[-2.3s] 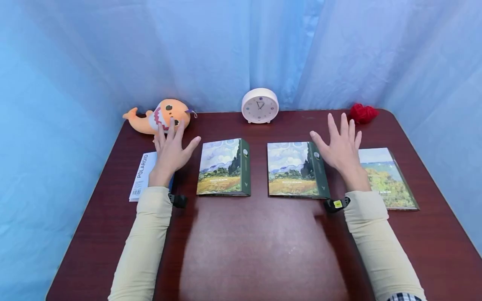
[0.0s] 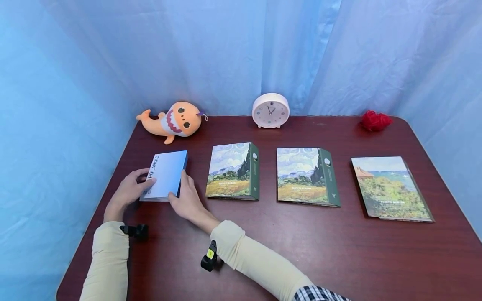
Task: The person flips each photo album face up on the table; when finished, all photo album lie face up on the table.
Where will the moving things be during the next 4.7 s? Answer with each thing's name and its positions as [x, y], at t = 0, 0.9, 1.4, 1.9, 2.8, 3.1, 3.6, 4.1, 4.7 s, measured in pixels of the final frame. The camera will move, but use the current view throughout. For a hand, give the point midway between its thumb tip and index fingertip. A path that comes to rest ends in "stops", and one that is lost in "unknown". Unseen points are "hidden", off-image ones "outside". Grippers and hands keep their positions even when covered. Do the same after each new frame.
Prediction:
blue and white Polaroid photo album: [163, 176] [165, 169] [168, 166] [156, 166] [144, 169] [145, 171] [145, 176] [144, 177] [142, 178]
left hand: [158, 174] [163, 170] [166, 161] [152, 158] [132, 166] [133, 167] [132, 171] [132, 173] [148, 155]
right hand: [182, 179] [175, 168] [180, 164] [167, 166] [155, 182] [158, 183] [158, 186] [156, 186] [183, 157]

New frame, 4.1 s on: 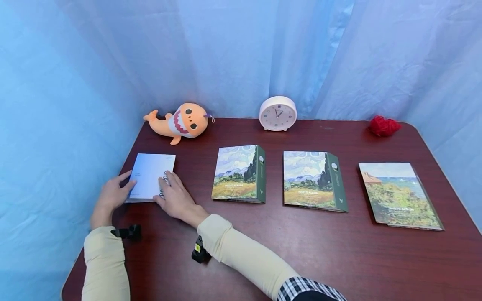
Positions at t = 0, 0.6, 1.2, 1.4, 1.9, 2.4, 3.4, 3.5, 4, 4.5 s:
green photo album with cypress painting cover: [239, 174] [239, 174] [239, 174] [239, 174] [239, 174] [241, 171] [245, 165] [244, 164] [225, 164] [213, 168]
left hand: [139, 173] [156, 155] [204, 159] [215, 162] [227, 169] [234, 169] [244, 158] [242, 156] [222, 153] [209, 155]
right hand: [163, 186] [191, 158] [248, 155] [257, 163] [259, 168] [261, 164] [261, 153] [258, 152] [235, 150] [222, 161]

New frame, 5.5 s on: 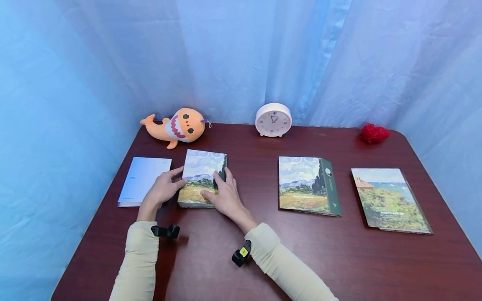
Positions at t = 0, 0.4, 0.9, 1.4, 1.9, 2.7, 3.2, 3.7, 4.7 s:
green photo album with cypress painting cover: [309, 185] [309, 185] [309, 185] [309, 185] [309, 185] [308, 185] [305, 181] [305, 177] [300, 175]
left hand: [191, 172] [185, 168] [207, 160] [245, 166] [275, 178] [287, 184] [288, 185] [289, 189] [293, 176]
right hand: [213, 180] [217, 176] [252, 161] [298, 165] [328, 176] [331, 180] [328, 175] [324, 168] [316, 165]

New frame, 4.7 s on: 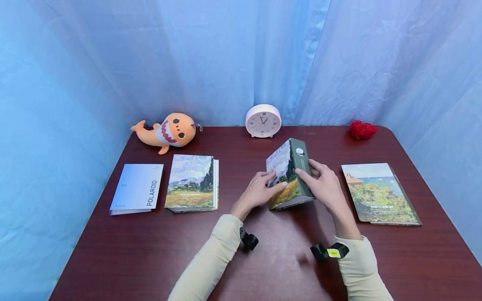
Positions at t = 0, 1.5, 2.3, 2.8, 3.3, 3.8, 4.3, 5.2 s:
green photo album with cypress painting cover: [290, 174] [263, 170] [247, 176] [245, 178] [244, 180] [241, 181] [239, 182] [238, 183]
left hand: [284, 176] [259, 158] [241, 166] [235, 170] [232, 174] [228, 175] [225, 174] [233, 164]
right hand: [305, 163] [272, 157] [249, 175] [252, 178] [250, 181] [248, 184] [245, 186] [272, 177]

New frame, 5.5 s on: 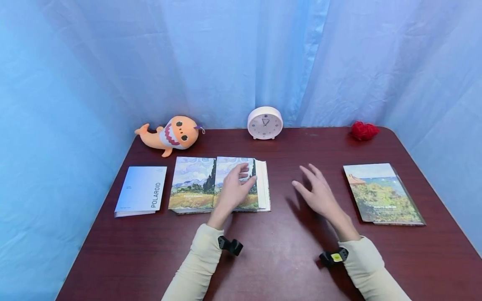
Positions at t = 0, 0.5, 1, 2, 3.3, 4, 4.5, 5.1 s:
photo album with seaside cottage cover: [383, 194] [383, 194] [383, 194] [384, 192] [387, 187] [383, 184] [380, 182] [368, 178]
left hand: [256, 169] [286, 177] [310, 185] [358, 196] [364, 197] [366, 193] [363, 190] [361, 173]
right hand: [299, 173] [355, 174] [394, 183] [406, 192] [414, 185] [407, 182] [403, 177] [384, 174]

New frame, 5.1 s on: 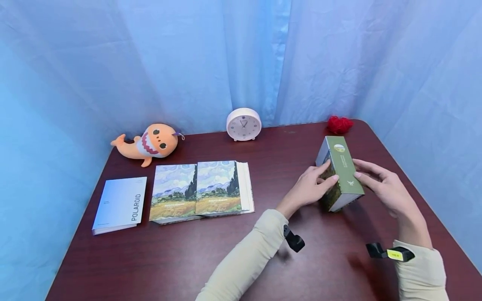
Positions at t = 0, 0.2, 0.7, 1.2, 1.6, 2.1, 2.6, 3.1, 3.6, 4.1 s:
photo album with seaside cottage cover: [340, 173] [337, 173] [328, 171] [315, 173] [309, 175] [304, 178] [302, 180] [301, 181] stops
left hand: [336, 168] [333, 167] [323, 166] [309, 167] [301, 170] [294, 173] [290, 177] [289, 178] [286, 181] [283, 181]
right hand: [356, 167] [351, 167] [340, 166] [326, 167] [315, 173] [312, 177] [309, 178] [309, 179] [306, 181] [306, 182]

